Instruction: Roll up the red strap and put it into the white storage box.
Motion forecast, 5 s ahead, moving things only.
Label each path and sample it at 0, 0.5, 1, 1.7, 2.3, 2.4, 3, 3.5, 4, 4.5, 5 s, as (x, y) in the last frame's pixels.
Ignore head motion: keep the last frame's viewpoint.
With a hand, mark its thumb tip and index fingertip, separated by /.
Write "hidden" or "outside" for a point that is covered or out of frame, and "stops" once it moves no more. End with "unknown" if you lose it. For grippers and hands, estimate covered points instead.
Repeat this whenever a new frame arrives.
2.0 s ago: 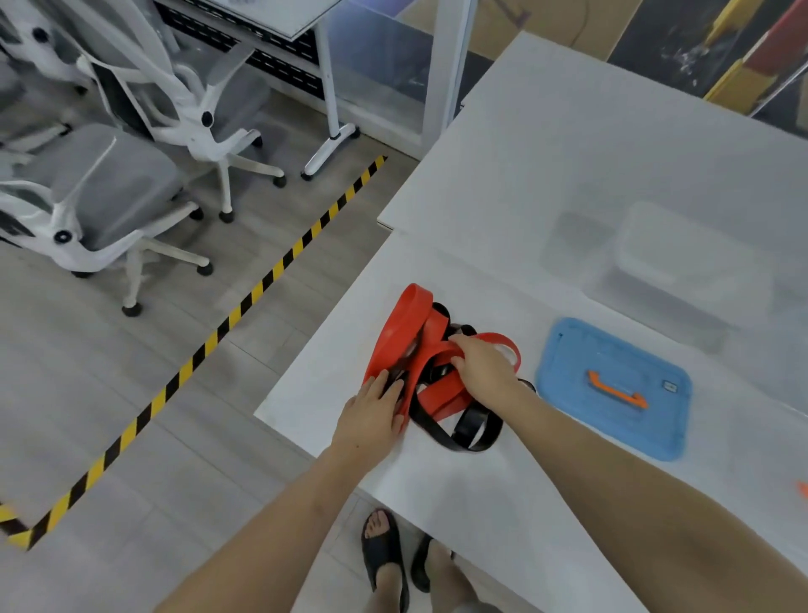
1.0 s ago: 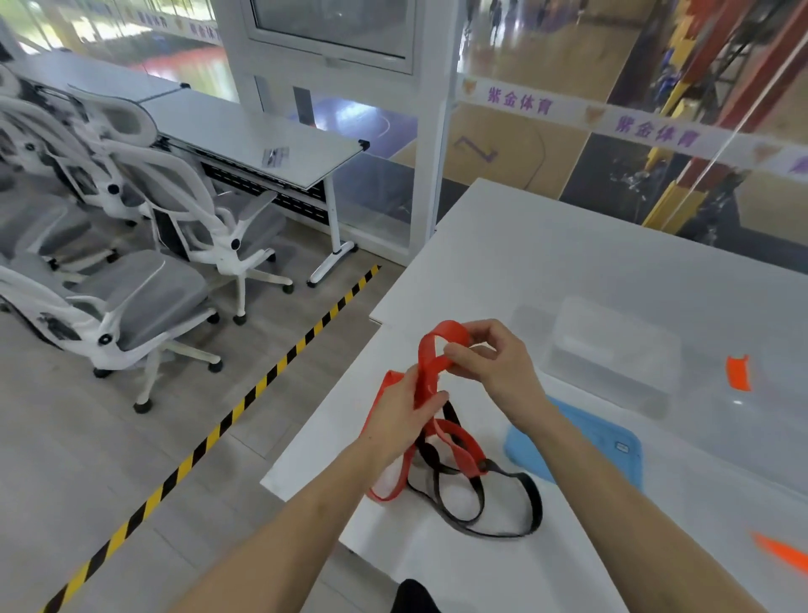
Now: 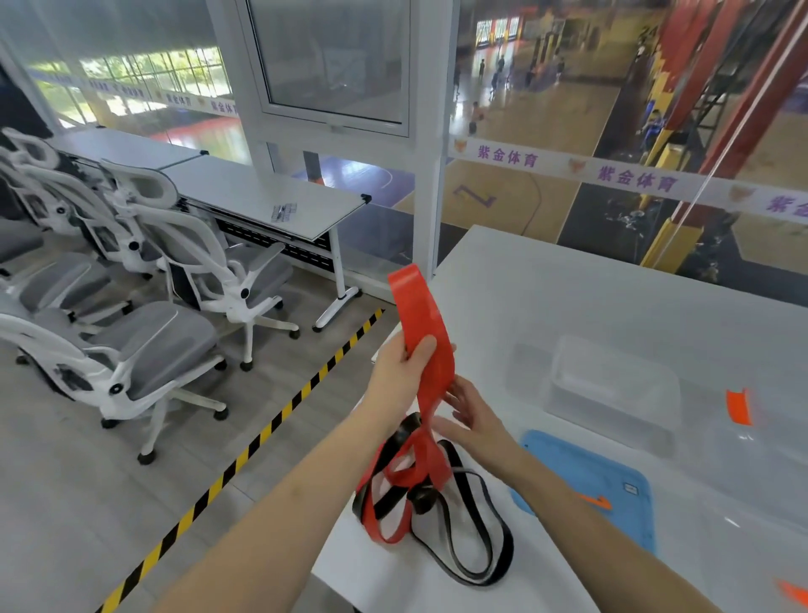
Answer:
red strap: (427, 398) (440, 350) (449, 389) (449, 399) (529, 315) (523, 315) (709, 567) outside outside outside outside
left hand: (429, 338)/(436, 334) (371, 258)/(386, 261) (369, 338)/(362, 370) (473, 325)/(469, 314) (499, 198)/(511, 194) (499, 172)/(507, 185) (640, 542)/(599, 438) outside/(601, 549) outside/(583, 538) outside/(609, 553) outside/(592, 575)
right hand: (430, 413)/(437, 379) (436, 344)/(434, 350) (453, 285)/(446, 286) (493, 314)/(497, 284) (469, 424)/(489, 394) (492, 423)/(504, 418) (679, 514)/(674, 514) outside/(653, 564) outside/(671, 599) (685, 579)/(659, 556) (676, 611)/(652, 612)

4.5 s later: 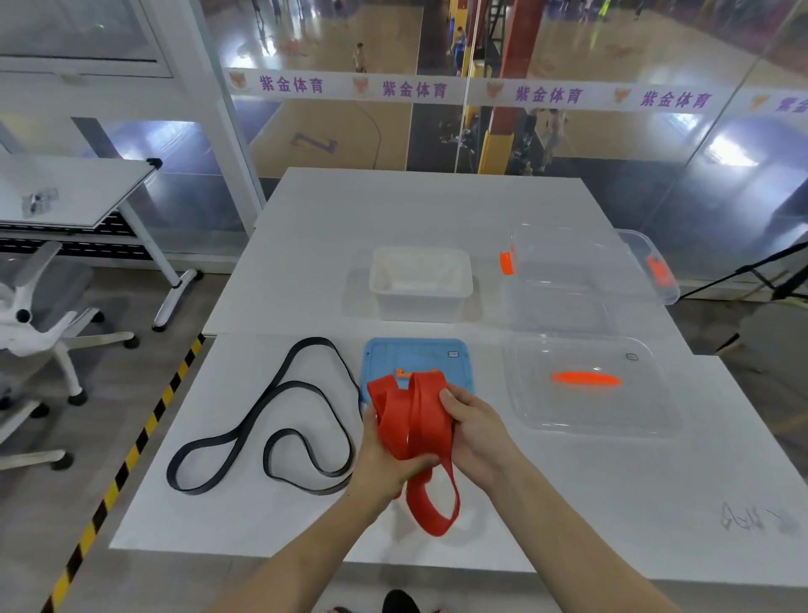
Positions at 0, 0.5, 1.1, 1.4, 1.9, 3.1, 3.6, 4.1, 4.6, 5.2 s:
red strap: (417, 427) (414, 463) (429, 475) (427, 476) (403, 499) (405, 488) stops
black strap: (271, 420) (271, 420) (271, 420) (271, 420) (271, 420) (253, 398) (208, 382) (215, 317) (209, 260) (385, 330)
left hand: (438, 461)/(394, 402) (419, 455)/(405, 426) (440, 478)/(407, 443) (424, 463)/(397, 435) (378, 468)/(367, 452) (261, 425)/(274, 422) (183, 323)/(192, 317) (254, 316)/(259, 303) (150, 171)/(165, 181) (387, 254)/(390, 242)
right hand: (440, 393)/(424, 387) (460, 421)/(450, 431) (463, 480)/(454, 452) (461, 476)/(454, 451) (433, 467)/(424, 452) (304, 450)/(307, 428) (279, 338)/(281, 332) (241, 250)/(248, 237) (235, 355)/(256, 336) (500, 467)/(497, 450)

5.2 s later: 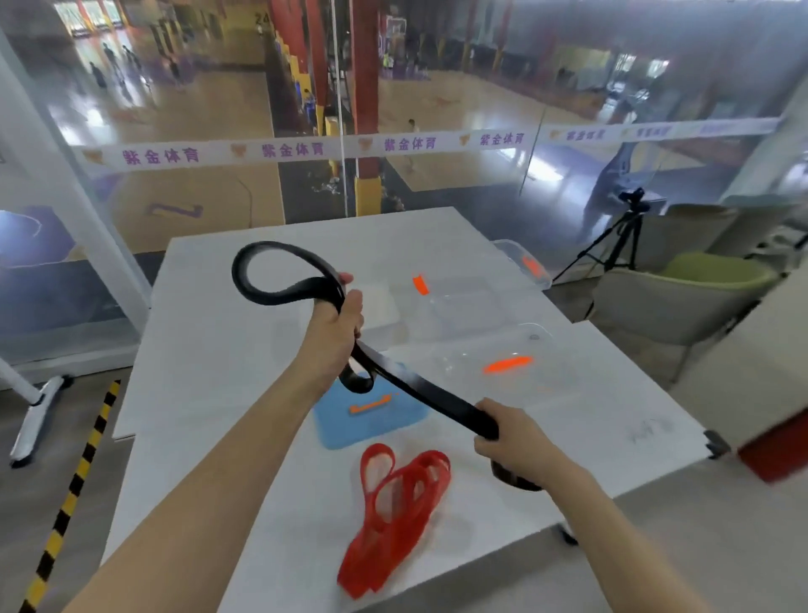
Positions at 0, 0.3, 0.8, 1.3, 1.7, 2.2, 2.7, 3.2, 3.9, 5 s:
red strap: (394, 518) (394, 518) (394, 518) (394, 518) (394, 518) (394, 518) (394, 518) (394, 518) (398, 518) (397, 497)
black strap: (366, 354) (573, 433) (781, 475) (745, 397) (712, 366) (653, 355) (681, 345) (753, 345) (541, 386) (541, 386)
left hand: (353, 290)/(353, 279) (507, 359)/(495, 339) (615, 441)/(610, 444) (619, 436)/(608, 446) (626, 457)/(585, 408) (554, 437)/(544, 417) (558, 440)/(543, 419) (536, 459)/(520, 444) (369, 509)/(362, 494) (321, 465)/(301, 465)
right hand: (482, 443)/(477, 429) (604, 468)/(610, 457) (659, 470)/(670, 426) (637, 442)/(624, 381) (619, 428)/(607, 408) (592, 423)/(570, 397) (594, 422)/(579, 408) (573, 437)/(557, 428) (426, 476)/(417, 466) (416, 401)/(412, 385)

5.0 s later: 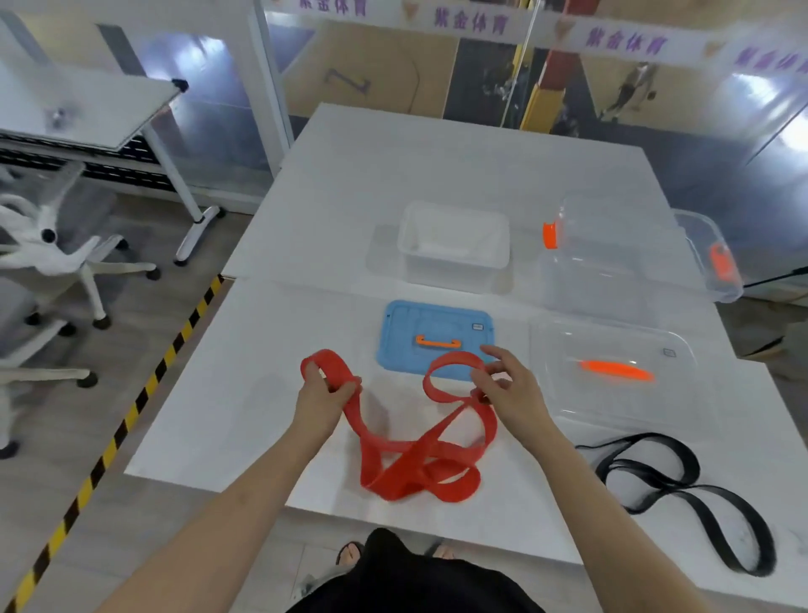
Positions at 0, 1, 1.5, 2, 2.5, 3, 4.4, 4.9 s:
red strap: (417, 449) (396, 373) (398, 347) (404, 343) (399, 267) (396, 246) (421, 349) (415, 379)
left hand: (353, 384)/(337, 374) (409, 246)/(412, 225) (402, 158)/(427, 160) (419, 203)/(427, 192) outside outside (377, 277)/(371, 257) (400, 329)/(403, 309)
right hand: (475, 370)/(479, 350) (449, 235)/(451, 217) (479, 164)/(468, 135) (472, 176)/(478, 165) (386, 304)/(382, 296) (415, 280)/(391, 251) (457, 296)/(450, 304) (430, 352)/(424, 343)

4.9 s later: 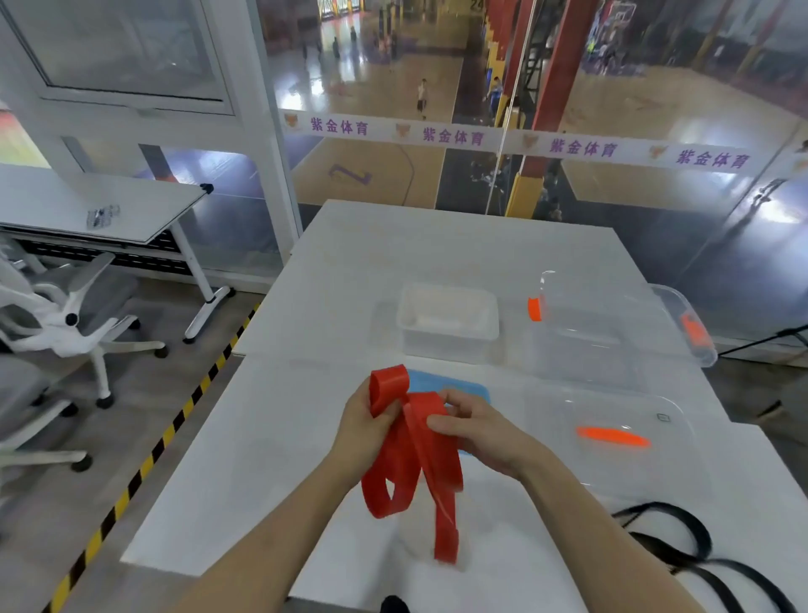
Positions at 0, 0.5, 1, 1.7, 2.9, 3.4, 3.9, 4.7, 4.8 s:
red strap: (414, 449) (379, 433) (371, 462) (351, 479) (365, 482) (371, 485) (366, 457) (359, 458) (366, 450)
left hand: (400, 400)/(401, 382) (350, 371)/(345, 372) (314, 447)/(314, 430) (253, 433)/(244, 418) (385, 502)/(383, 512) (340, 446)/(357, 444) (341, 417)/(361, 415) (354, 364)/(365, 396) (350, 347)/(355, 381)
right hand: (427, 422)/(422, 414) (399, 502)/(399, 485) (429, 489)/(431, 483) (405, 499)/(410, 495) (415, 459)/(408, 452) (449, 507)/(446, 480) (403, 469)/(396, 441) (392, 396)/(395, 395) (393, 371)/(396, 371)

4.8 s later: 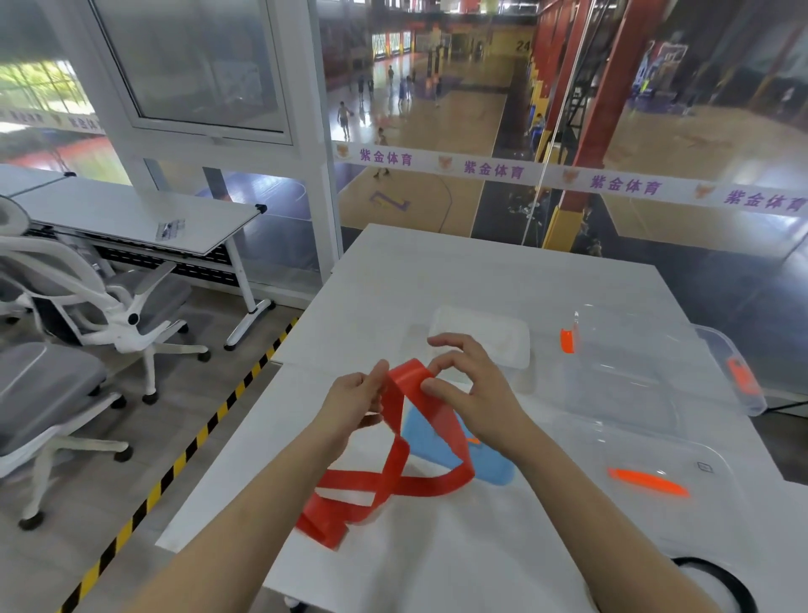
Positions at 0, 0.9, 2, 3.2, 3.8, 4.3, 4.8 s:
red strap: (394, 455) (411, 414) (412, 412) (413, 419) (402, 352) (414, 311) (419, 347)
left hand: (386, 357)/(388, 391) (420, 351)/(433, 341) (427, 373)/(433, 380) (402, 350)/(408, 342) (379, 215)/(386, 209) (315, 191)/(317, 184) (335, 218)/(335, 209)
right hand: (424, 382)/(428, 382) (435, 293)/(436, 296) (458, 288)/(455, 282) (426, 383)/(434, 374) (415, 322)/(404, 340) (404, 271)/(402, 301) (417, 353)/(410, 381)

